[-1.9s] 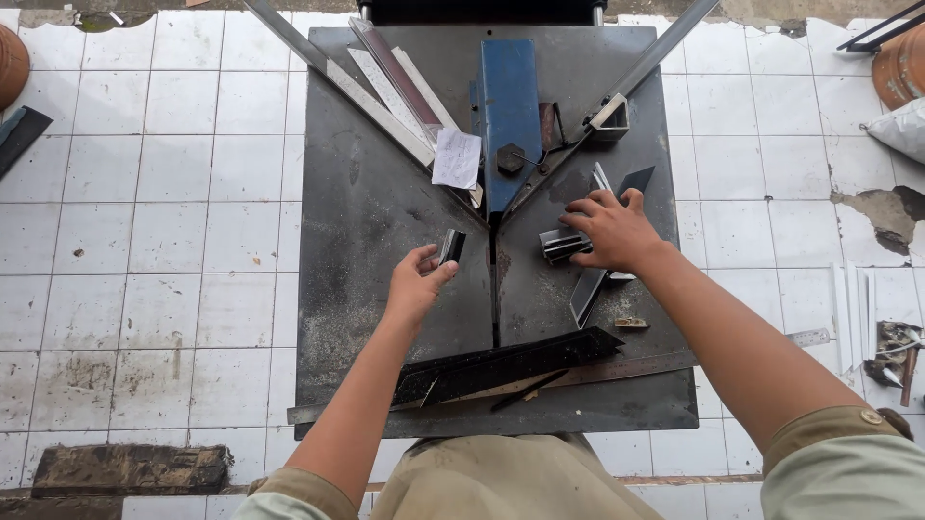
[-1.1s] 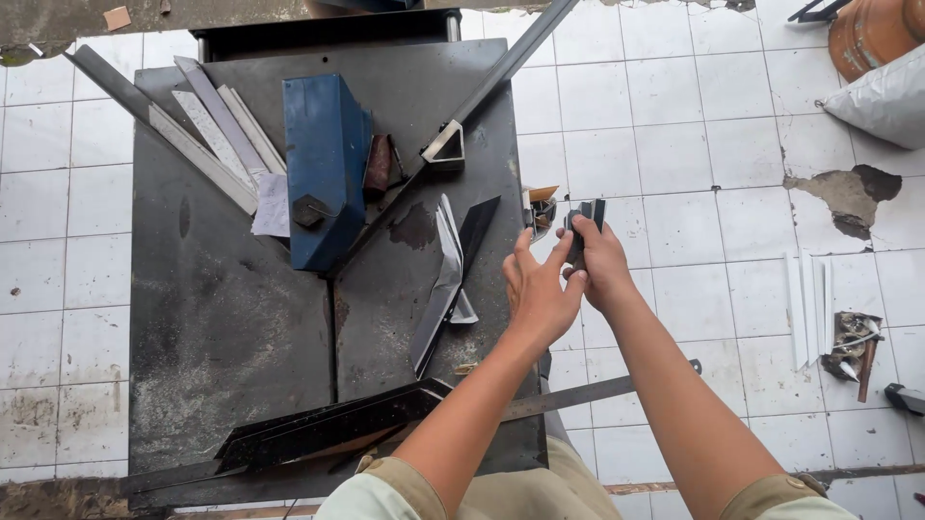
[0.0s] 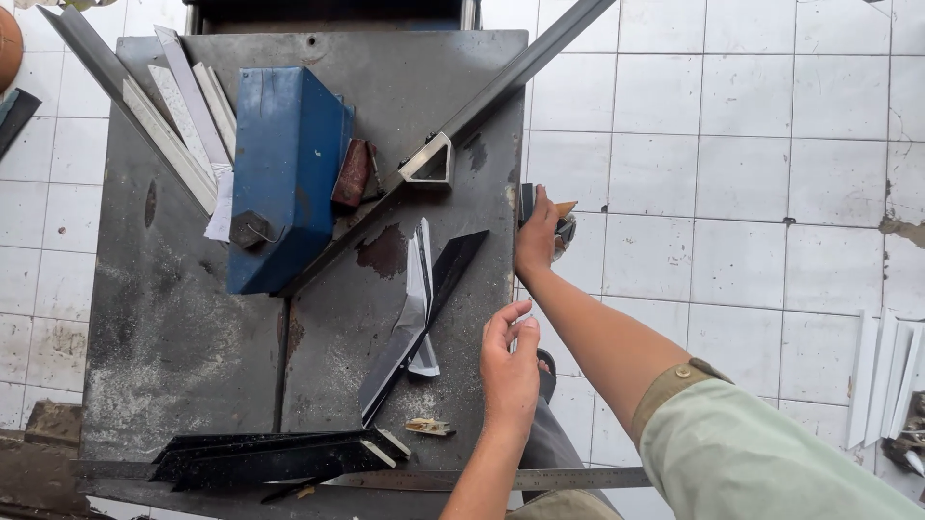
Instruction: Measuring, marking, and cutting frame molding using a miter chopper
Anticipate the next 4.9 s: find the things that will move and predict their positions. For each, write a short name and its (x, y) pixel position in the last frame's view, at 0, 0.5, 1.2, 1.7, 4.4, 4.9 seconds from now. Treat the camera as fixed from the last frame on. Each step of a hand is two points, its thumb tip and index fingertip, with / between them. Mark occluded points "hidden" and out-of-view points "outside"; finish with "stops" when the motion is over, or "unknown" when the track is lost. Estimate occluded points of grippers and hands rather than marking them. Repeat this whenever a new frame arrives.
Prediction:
bunch of short molding offcuts: (528, 204) (530, 224) stops
left hand: (528, 327)/(534, 308) (494, 295)/(509, 283) outside outside unknown
right hand: (525, 215)/(540, 190) (548, 241)/(558, 204) outside outside outside unknown

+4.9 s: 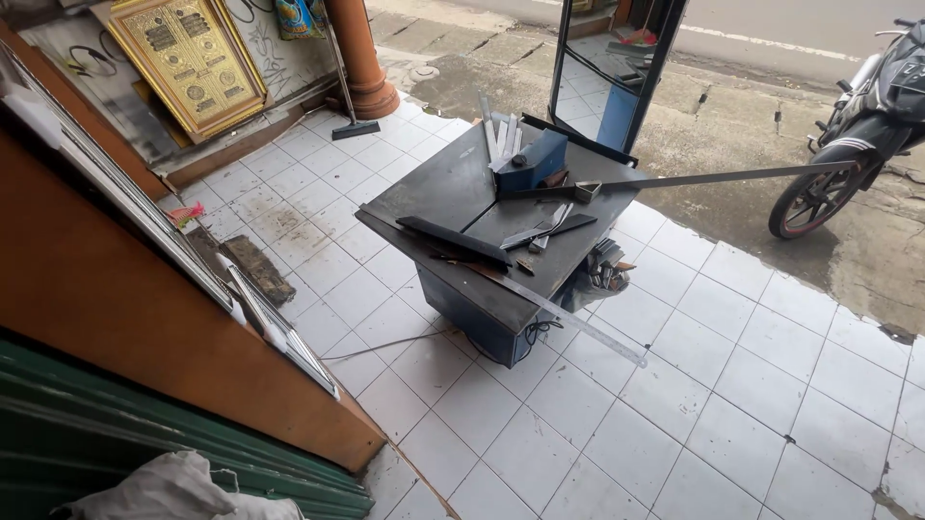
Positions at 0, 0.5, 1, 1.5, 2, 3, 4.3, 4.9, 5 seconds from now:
long black mitered molding strip: (457, 237) (457, 237) (457, 237) (465, 230) (479, 194) (409, 194) (481, 218) (551, 234) (558, 232)
long black mitered molding strip: (454, 244) (454, 244) (454, 244) (454, 244) (454, 244) (450, 227) (498, 218) (567, 233) (572, 232)
pair of shorter black and silver molding strips: (548, 231) (548, 231) (560, 219) (562, 223) (547, 181) (423, 199) (491, 236) (559, 255) (568, 255)
small triangular molding offcut: (539, 244) (539, 244) (539, 244) (539, 244) (539, 244) (539, 244) (549, 242) (623, 248) (621, 239)

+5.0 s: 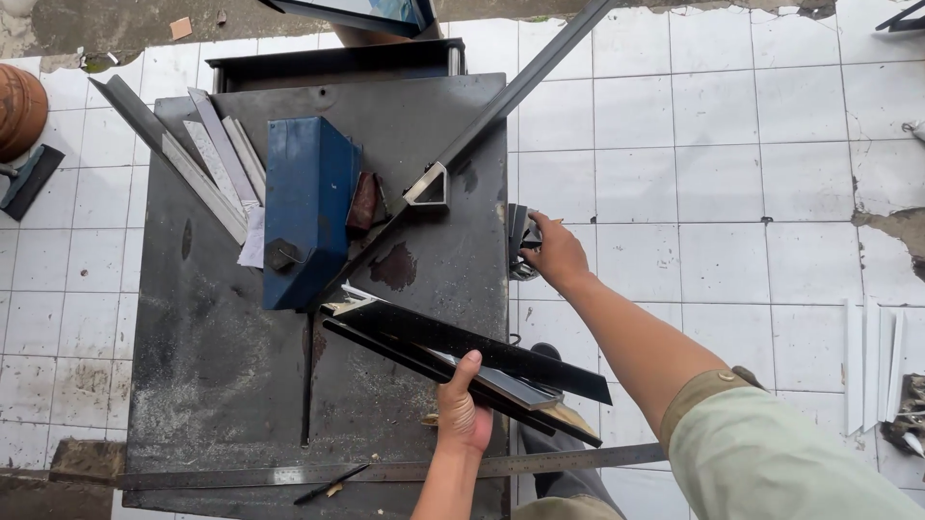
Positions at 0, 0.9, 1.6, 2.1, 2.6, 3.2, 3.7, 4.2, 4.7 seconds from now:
long black mitered molding strip: (457, 378) (442, 389) outside outside outside (22, 414) (52, 362) (52, 293) (30, 182)
long black mitered molding strip: (474, 347) (459, 360) outside outside (128, 471) (155, 358) (177, 324) (176, 270) (163, 186)
pair of shorter black and silver molding strips: (493, 380) (488, 394) outside outside outside (88, 411) (112, 364) (118, 303) (101, 202)
black pen: (331, 484) (331, 484) (312, 496) (299, 506) (209, 347) (198, 203) (217, 154) (340, 139) (331, 77)
left hand: (478, 355)/(467, 347) (473, 369)/(447, 353) outside outside outside/(61, 507) (70, 377)/(81, 365) (100, 331)/(108, 325) (99, 265)/(107, 257) (70, 162)/(98, 157)
right hand: (523, 253)/(532, 216) (536, 209)/(548, 187) (304, 517)/(296, 493) (311, 515)/(307, 505) (190, 360)/(191, 337) (183, 181)/(186, 171) (212, 174)/(216, 166) (345, 140)/(350, 128) (337, 82)/(350, 73)

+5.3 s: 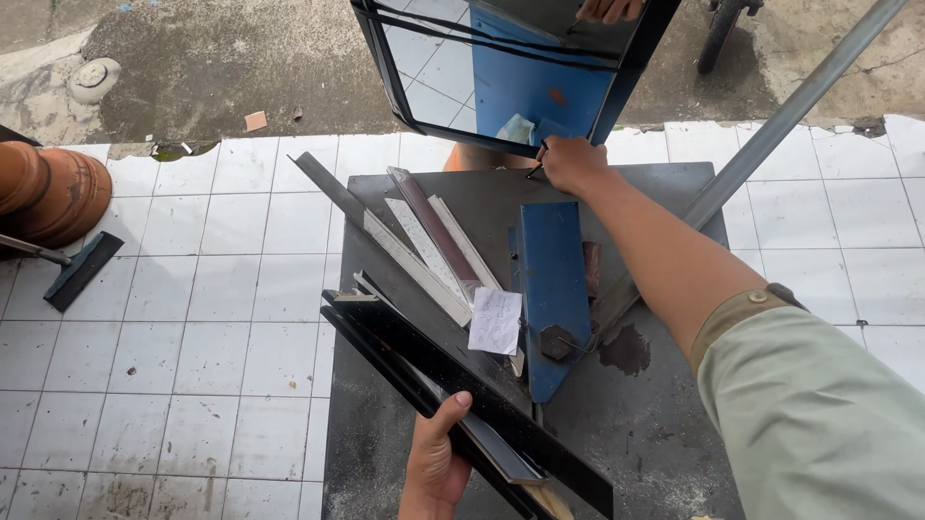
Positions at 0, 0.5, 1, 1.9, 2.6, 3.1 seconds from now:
long black mitered molding strip: (445, 419) (441, 425) outside outside outside outside
long black mitered molding strip: (477, 399) (470, 410) (474, 497) outside outside outside
pair of shorter black and silver molding strips: (488, 438) (485, 449) outside outside outside outside
black pen: (536, 168) (532, 170) (531, 219) hidden hidden hidden
long steel ruler: outside outside outside (622, 503) (617, 513) (564, 499)
left hand: (467, 395)/(458, 378) (466, 406)/(455, 382) (475, 502)/(456, 472) outside outside outside
right hand: (547, 149)/(542, 155) (532, 164)/(543, 166) (562, 285)/(550, 268) outside outside outside

